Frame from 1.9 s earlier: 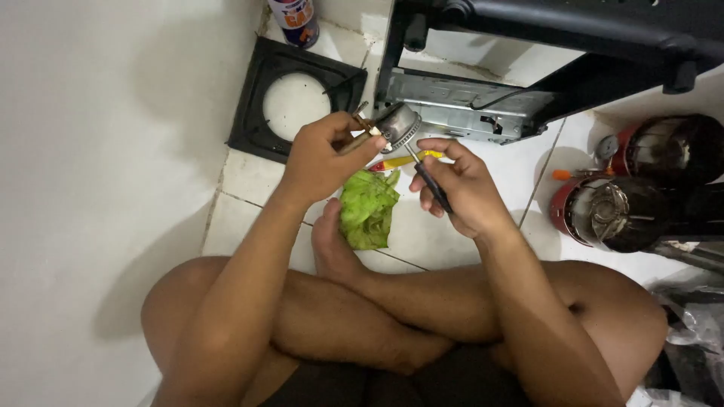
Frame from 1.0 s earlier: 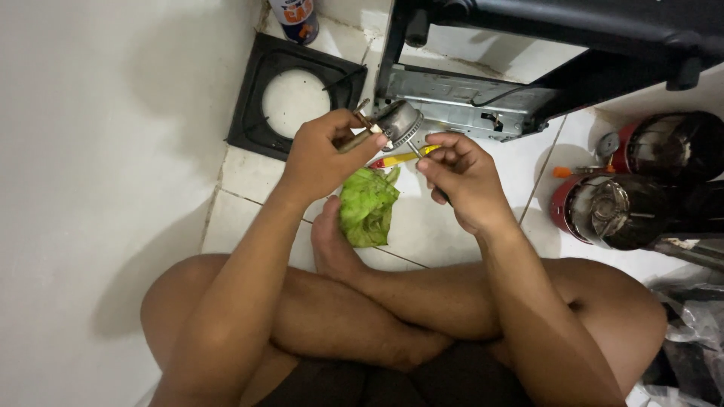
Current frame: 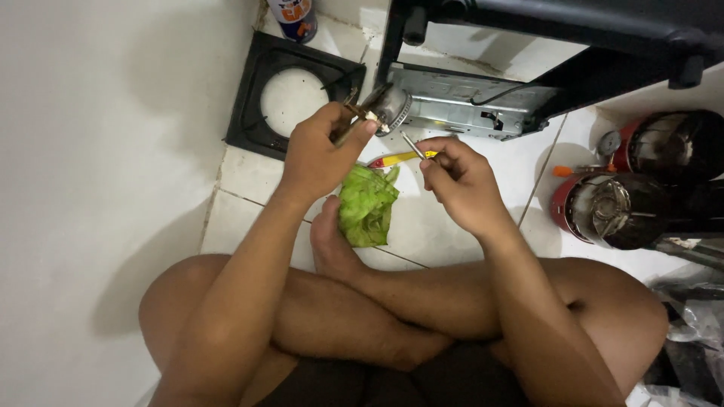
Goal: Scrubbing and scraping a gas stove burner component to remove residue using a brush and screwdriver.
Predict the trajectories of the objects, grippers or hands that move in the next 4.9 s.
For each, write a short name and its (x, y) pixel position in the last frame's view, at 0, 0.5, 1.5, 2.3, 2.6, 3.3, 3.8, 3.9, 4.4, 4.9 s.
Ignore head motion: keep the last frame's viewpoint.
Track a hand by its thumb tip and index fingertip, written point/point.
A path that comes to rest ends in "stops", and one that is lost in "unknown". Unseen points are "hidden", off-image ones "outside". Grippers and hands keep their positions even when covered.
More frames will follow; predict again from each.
metal gas burner head with tube: (362, 121) (360, 125) (363, 133) (377, 140) (371, 148) (388, 167) (403, 153) (405, 152) (382, 156) (370, 149)
black-handled screwdriver: (430, 164) (424, 167) (420, 173) (426, 177) (445, 180) (425, 172) (449, 159) (449, 159) (437, 157) (452, 148)
left hand: (374, 125)/(357, 124) (382, 141)/(356, 118) (383, 150)/(364, 120) (391, 159)/(384, 138) (382, 167)/(376, 137) (391, 170)/(393, 148) (389, 151)/(368, 92) (400, 150)/(388, 120) (391, 153)/(402, 132) (377, 149)/(389, 123)
right hand: (428, 165)/(420, 149) (418, 167)/(410, 153) (427, 162)/(421, 145) (414, 181)/(416, 161) (441, 179)/(438, 170) (407, 176)/(407, 163) (428, 158)/(426, 159) (428, 156)/(427, 163) (439, 186)/(439, 134) (443, 165)/(452, 140)

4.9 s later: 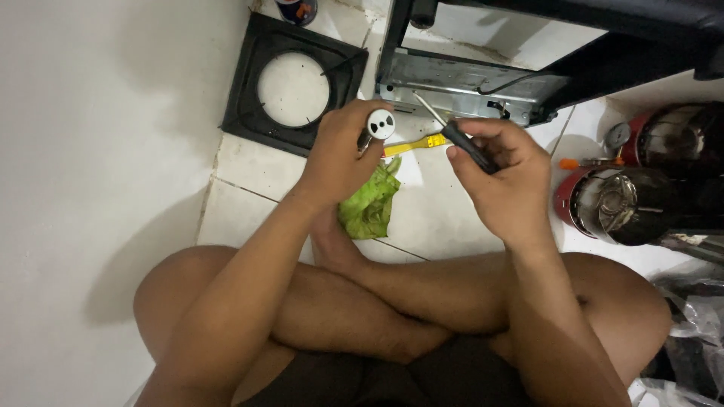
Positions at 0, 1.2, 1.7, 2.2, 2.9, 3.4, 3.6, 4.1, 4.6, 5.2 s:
metal gas burner head with tube: (372, 136) (342, 156) (335, 157) (332, 157) (344, 146) (348, 149) (349, 148) (374, 149) (376, 155) (373, 162)
black-handled screwdriver: (458, 136) (435, 178) (430, 168) (428, 161) (447, 113) (416, 155) (430, 144) (446, 131) (419, 137) (421, 136)
left hand: (379, 136)/(393, 108) (386, 158)/(384, 154) (377, 156)/(378, 154) (372, 154)/(370, 156) (374, 128)/(356, 134) (385, 135)/(364, 145) (383, 132)/(365, 141) (400, 148)/(387, 123) (397, 139)/(399, 137) (377, 114)/(395, 111)
right hand: (449, 153)/(458, 127) (438, 188)/(442, 179) (454, 146)/(446, 161) (448, 170)/(438, 148) (463, 144)/(456, 106) (456, 148)/(434, 142) (478, 141)/(456, 120) (451, 149)/(438, 128) (427, 156)/(415, 146) (428, 150)/(415, 143)

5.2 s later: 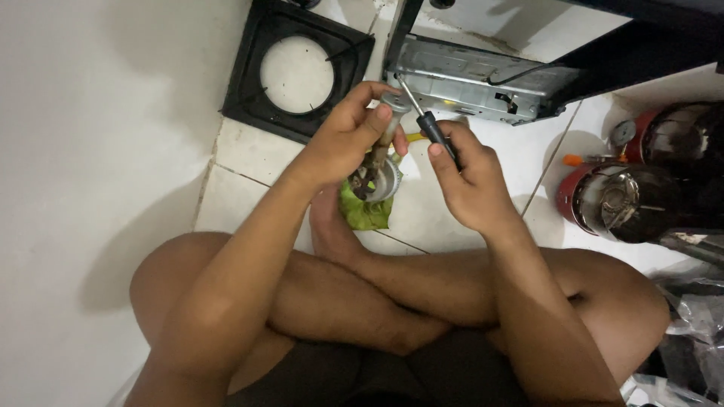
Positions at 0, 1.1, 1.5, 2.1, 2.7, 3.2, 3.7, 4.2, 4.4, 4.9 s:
metal gas burner head with tube: (381, 151) (380, 138) (375, 143) (373, 136) (373, 149) (372, 143) (370, 138) (379, 136) (375, 137) (403, 152)
black-handled screwdriver: (432, 127) (431, 131) (440, 125) (420, 130) (427, 130) (417, 140) (449, 126) (423, 139) (450, 120) (453, 172)
left hand: (389, 102)/(407, 99) (405, 130)/(389, 110) (408, 128)/(381, 112) (400, 125)/(379, 109) (401, 138)/(388, 126) (396, 133)/(391, 113) (397, 130)/(386, 107) (399, 129)/(396, 114) (402, 130)/(392, 112) (421, 154)/(428, 130)
right hand: (439, 141)/(425, 134) (437, 146)/(426, 130) (446, 145)/(434, 125) (428, 149)/(414, 136) (437, 138)/(424, 128) (424, 150)/(410, 145) (457, 135)/(435, 139) (425, 152)/(411, 158) (456, 135)/(436, 140) (407, 179)/(429, 127)

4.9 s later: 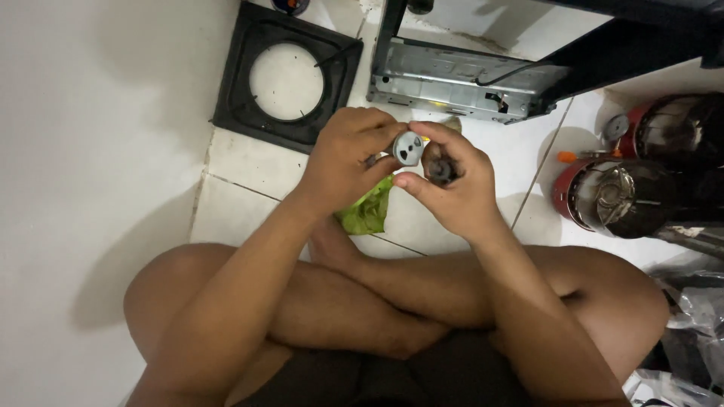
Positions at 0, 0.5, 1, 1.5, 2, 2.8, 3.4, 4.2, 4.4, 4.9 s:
metal gas burner head with tube: (390, 153) (395, 147) (348, 135) (335, 136) (334, 132) (332, 133) (334, 134) (341, 137) (332, 130) (358, 147)
black-handled screwdriver: (441, 171) (428, 191) (431, 157) (412, 180) (399, 179) (394, 180) (392, 180) (391, 180) (425, 176) (412, 169)
left hand: (408, 155)/(414, 130) (403, 160)/(416, 132) (391, 127)/(373, 119) (381, 129)/(372, 126) (386, 124)/(370, 126) (389, 118)/(369, 124) (385, 119)/(368, 126) (385, 123)/(367, 131) (372, 136)/(362, 114) (399, 126)/(379, 134)
right hand: (396, 179)/(416, 127) (393, 171)/(406, 134) (418, 166)/(414, 119) (410, 183)/(390, 159) (398, 181)/(383, 155) (392, 180)/(380, 152) (390, 183)/(381, 153) (390, 185)/(384, 158) (417, 185)/(406, 159) (405, 172)/(408, 147)

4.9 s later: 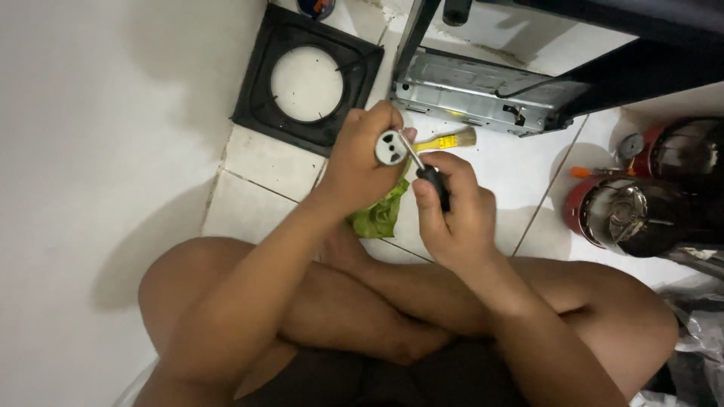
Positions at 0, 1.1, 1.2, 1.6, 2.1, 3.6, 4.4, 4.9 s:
metal gas burner head with tube: (376, 151) (404, 201) (393, 199) (388, 191) (393, 189) (386, 164) stops
black-handled screwdriver: (428, 175) (567, 209) (493, 209) (508, 206) (638, 221) (499, 155) (470, 162) (468, 160)
left hand: (417, 133)/(396, 140) (452, 201)/(431, 204) (423, 212)/(424, 201) (421, 210)/(430, 185) (435, 179)/(421, 180) (411, 124)/(393, 117) (417, 125)/(399, 119) (370, 88)/(386, 95)
right hand: (421, 178)/(425, 154) (683, 230)/(632, 246) (527, 200)/(505, 239) (539, 196)/(504, 238) (723, 248)/(672, 279) (529, 115)/(497, 131) (476, 131)/(463, 123) (473, 131)/(455, 125)

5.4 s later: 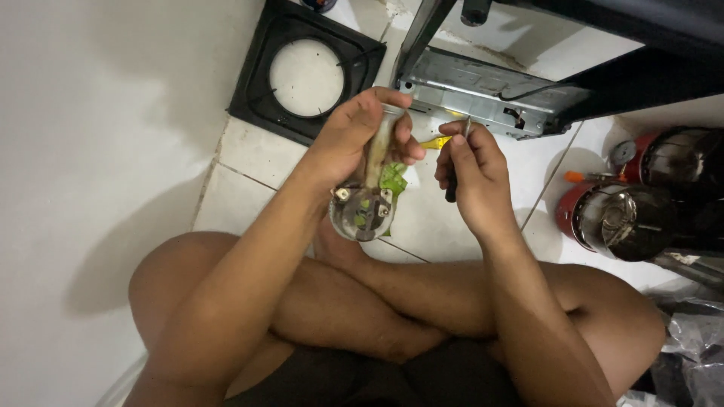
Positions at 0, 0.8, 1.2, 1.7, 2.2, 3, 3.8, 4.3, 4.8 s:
metal gas burner head with tube: (372, 179) (392, 146) (368, 141) (369, 142) (387, 155) (374, 163) (377, 144) (377, 142) (411, 125)
black-handled screwdriver: (457, 166) (447, 163) (447, 178) (434, 180) (483, 148) (444, 153) (456, 154) (444, 166) (454, 168)
left hand: (366, 94)/(404, 100) (422, 152)/(435, 106) (410, 158)/(430, 128) (404, 151)/(424, 126) (408, 155)/(417, 116) (426, 175)/(436, 159) (414, 123)/(412, 104) (324, 75)/(351, 71) (421, 132)/(435, 112)
right hand: (463, 142)/(443, 132) (443, 160)/(426, 130) (436, 177)/(426, 158) (425, 169)/(417, 143) (483, 145)/(470, 113) (465, 137)/(468, 153) (453, 146)/(440, 148) (424, 160)/(417, 158) (458, 140)/(441, 150)

